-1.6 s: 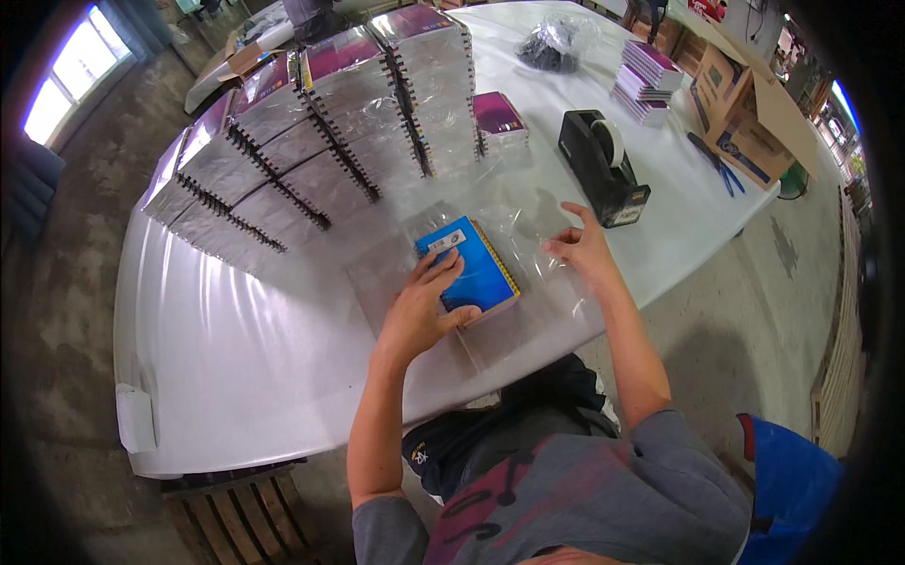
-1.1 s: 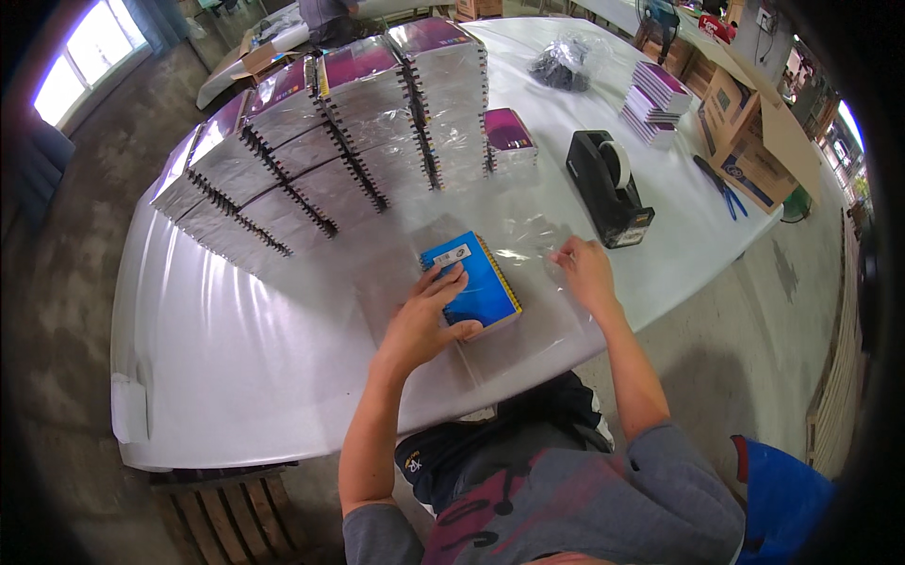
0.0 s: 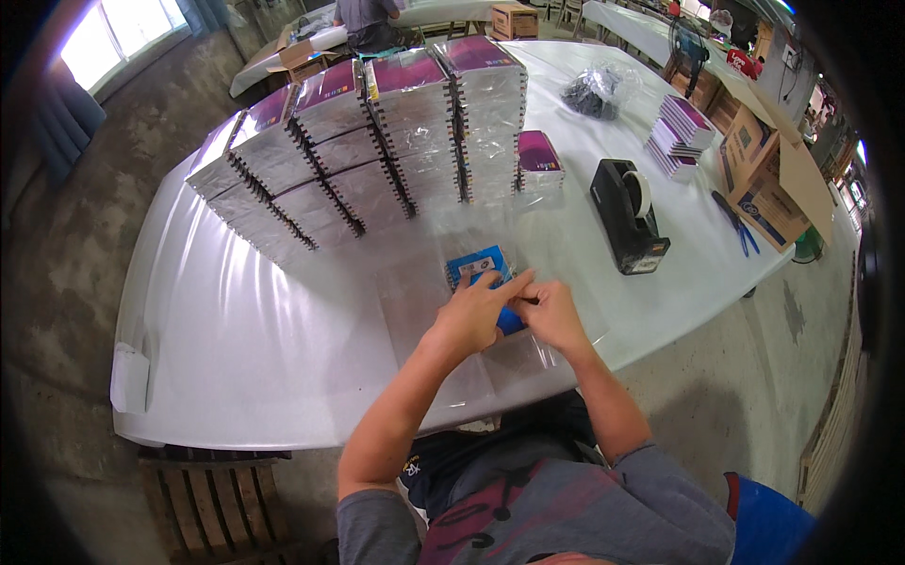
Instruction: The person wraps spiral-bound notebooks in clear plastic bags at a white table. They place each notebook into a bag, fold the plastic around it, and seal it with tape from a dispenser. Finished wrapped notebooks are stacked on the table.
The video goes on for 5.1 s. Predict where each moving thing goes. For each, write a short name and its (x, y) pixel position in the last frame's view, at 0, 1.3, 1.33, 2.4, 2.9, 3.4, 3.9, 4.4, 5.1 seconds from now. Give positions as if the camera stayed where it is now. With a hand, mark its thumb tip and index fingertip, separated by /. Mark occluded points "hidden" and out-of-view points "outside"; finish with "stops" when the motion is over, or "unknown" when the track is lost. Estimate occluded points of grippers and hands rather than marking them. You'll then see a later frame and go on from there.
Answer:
left hand: (491, 338)/(516, 268) (511, 332)/(480, 275) (515, 333)/(485, 274) (489, 318)/(478, 289) (517, 337)/(495, 275) (498, 300)/(486, 274) (492, 313)/(479, 273) stops
right hand: (506, 300)/(502, 296) (517, 298)/(512, 286) (516, 297)/(509, 285) (504, 305)/(495, 294) (507, 305)/(489, 289) (505, 310)/(448, 237) (663, 218)/(673, 213) (668, 231)/(658, 234) (571, 280)/(556, 237)

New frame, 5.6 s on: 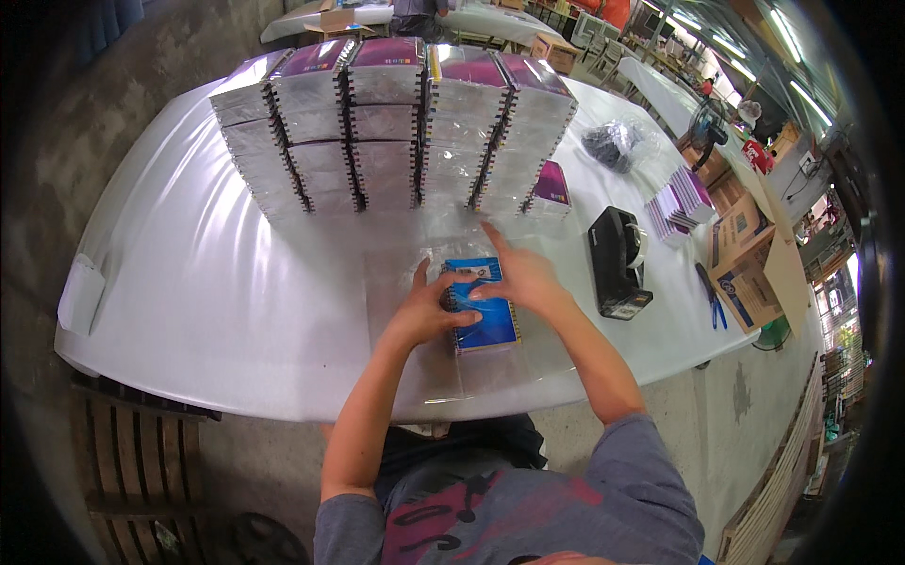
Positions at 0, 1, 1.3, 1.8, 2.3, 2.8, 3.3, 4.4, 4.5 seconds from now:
stack of spiral notebooks with blue and purple covers: (481, 304) (496, 322) (501, 321) (501, 325) (499, 325) (498, 324) (497, 328) stops
clear plastic wrapping sheet: (478, 302) (496, 313) (501, 316) (500, 319) (495, 312) (497, 322) (497, 328) (491, 335) (494, 336)
left hand: (476, 323)/(463, 272) (512, 370)/(434, 287) (492, 364)/(491, 330) (497, 374)/(516, 337) (486, 254)/(501, 249) (484, 353)/(494, 323) (461, 385)/(503, 335) (432, 381)/(502, 339) (432, 381)/(501, 340)
right hand: (474, 296)/(491, 225) (493, 373)/(520, 302) (521, 365)/(545, 304) (517, 356)/(511, 326) unknown

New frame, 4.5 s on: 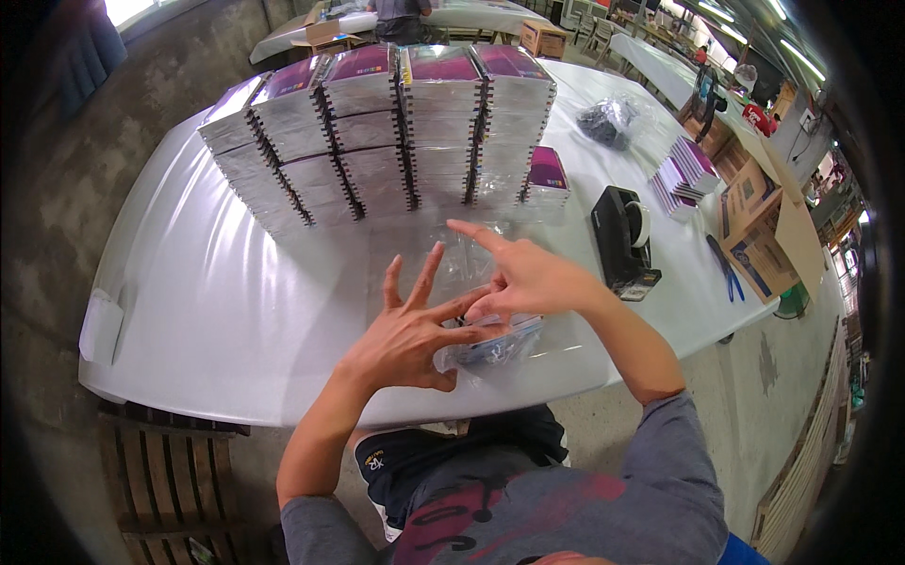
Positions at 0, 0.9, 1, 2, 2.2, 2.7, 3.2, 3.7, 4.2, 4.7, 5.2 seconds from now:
clear plastic wrapping sheet: (491, 331) (491, 313) (490, 314) (490, 315) (489, 318) (500, 318) (496, 315) (495, 314) (497, 313) (496, 312) (492, 320)
left hand: (436, 381)/(499, 333) (513, 349)/(483, 302) (507, 341)/(481, 310) (486, 311)/(485, 278) (494, 335)/(498, 287) (485, 346)/(501, 319) (487, 342)/(499, 318) (487, 343)/(499, 319) (490, 345)/(491, 304) (483, 352)/(497, 308) (492, 381)/(496, 309)
right hand: (480, 312)/(459, 222) (517, 326)/(511, 316) (516, 324)/(510, 316) (506, 300)/(504, 291) (518, 311)/(507, 300) (649, 258)/(651, 260) (664, 260)/(658, 269) (654, 305)/(657, 304) (519, 328)/(503, 350) (501, 334)/(485, 357) (489, 348)/(498, 364)

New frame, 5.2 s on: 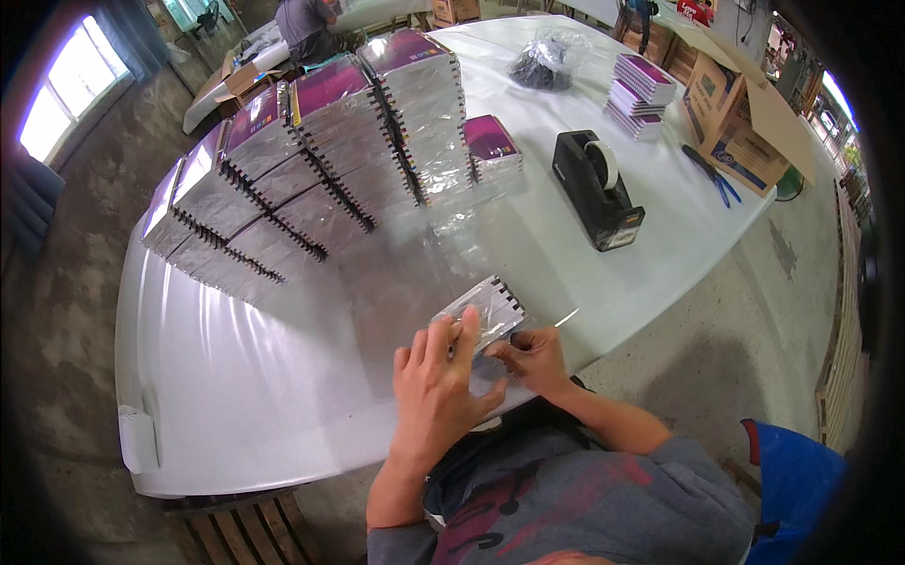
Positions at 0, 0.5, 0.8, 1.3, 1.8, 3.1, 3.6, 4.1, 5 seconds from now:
stack of spiral notebooks with blue and purple covers: (478, 321) (491, 318) (481, 327) (460, 342) stops
clear plastic wrapping sheet: (478, 321) (495, 314) (485, 318) (460, 336) (464, 336) (465, 343) stops
left hand: (494, 384)/(473, 314) (514, 328)/(444, 239) (482, 378)/(426, 321) (481, 371)/(445, 355) (468, 405)/(425, 358) (453, 394)/(479, 341) (448, 398)/(485, 346) (446, 402)/(484, 348) (446, 412)/(491, 351)
right hand: (484, 349)/(501, 360) (458, 409)/(452, 403) (500, 371)/(478, 295) (499, 351)/(485, 328) (522, 361)/(507, 306) (541, 197)/(536, 182) (620, 199)/(617, 205) (630, 228)/(630, 229) (499, 304)/(453, 223)

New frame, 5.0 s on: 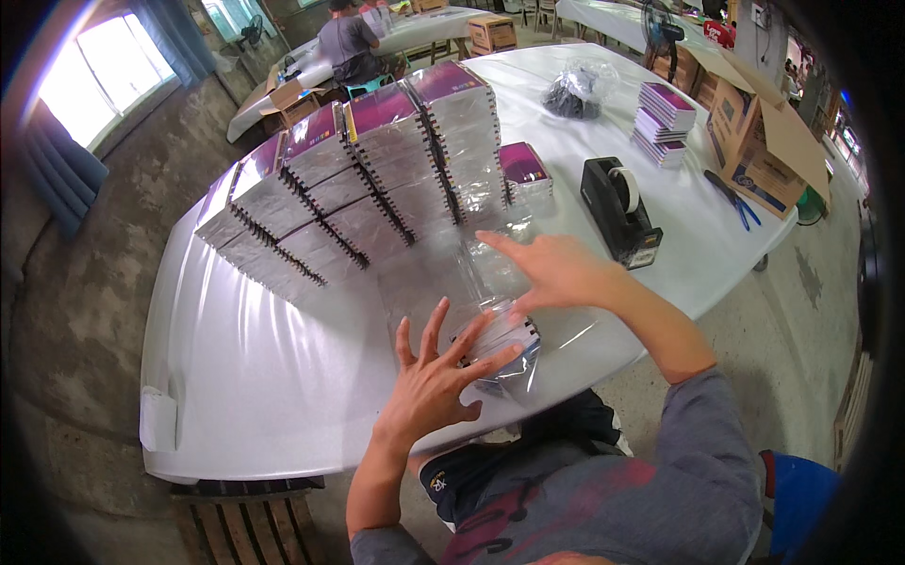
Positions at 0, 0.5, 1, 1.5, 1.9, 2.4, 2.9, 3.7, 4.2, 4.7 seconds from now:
clear plastic wrapping sheet: (498, 349) (495, 349) (490, 336) (493, 335) (490, 332) (492, 338) stops
left hand: (470, 412)/(516, 355) (495, 391)/(502, 352) (492, 324)/(484, 311) (498, 343)/(433, 283) (492, 340)/(444, 293) (475, 315)/(467, 319) (474, 326)/(467, 318) (487, 364)/(437, 299) (487, 372)/(487, 345) (490, 367)/(487, 342)
right hand: (525, 313)/(487, 238) (505, 361)/(495, 357) (484, 359)/(502, 252) (507, 313)/(484, 289) (471, 287)/(452, 275) (485, 350)/(484, 321) (480, 329)/(478, 320) (490, 331)/(487, 328) (635, 234)/(644, 216) (643, 216)/(639, 226)

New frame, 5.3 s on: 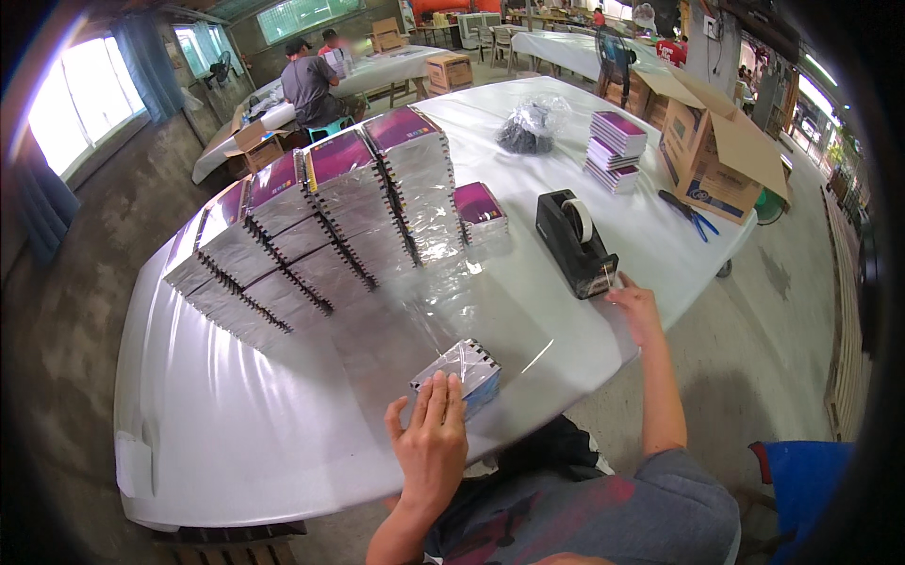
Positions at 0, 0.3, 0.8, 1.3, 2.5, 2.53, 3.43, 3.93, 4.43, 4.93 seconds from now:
stack of spiral notebooks with blue and purple covers: (458, 379) (457, 378) (455, 377) (457, 377) (514, 179) (511, 176) (466, 198) stops
clear plastic wrapping sheet: (458, 379) (457, 378) (455, 377) (457, 377) (514, 179) (511, 176) (466, 198) stops
left hand: (456, 407)/(451, 382) (454, 408)/(452, 382) (460, 405)/(437, 383) (458, 414)/(453, 378) (468, 403)/(437, 338) (468, 408)/(439, 341) (467, 417)/(435, 355) (504, 413)/(468, 376) (503, 418)/(475, 393) (516, 416)/(484, 385)
right hand: (620, 291)/(613, 285) (626, 291)/(622, 285) (462, 380)/(456, 402) (469, 388)/(465, 412) (540, 182)/(528, 172) (539, 176)/(526, 170) (502, 174)/(499, 130) (628, 169)/(624, 135) (624, 153)/(615, 125) (636, 150)/(639, 120)

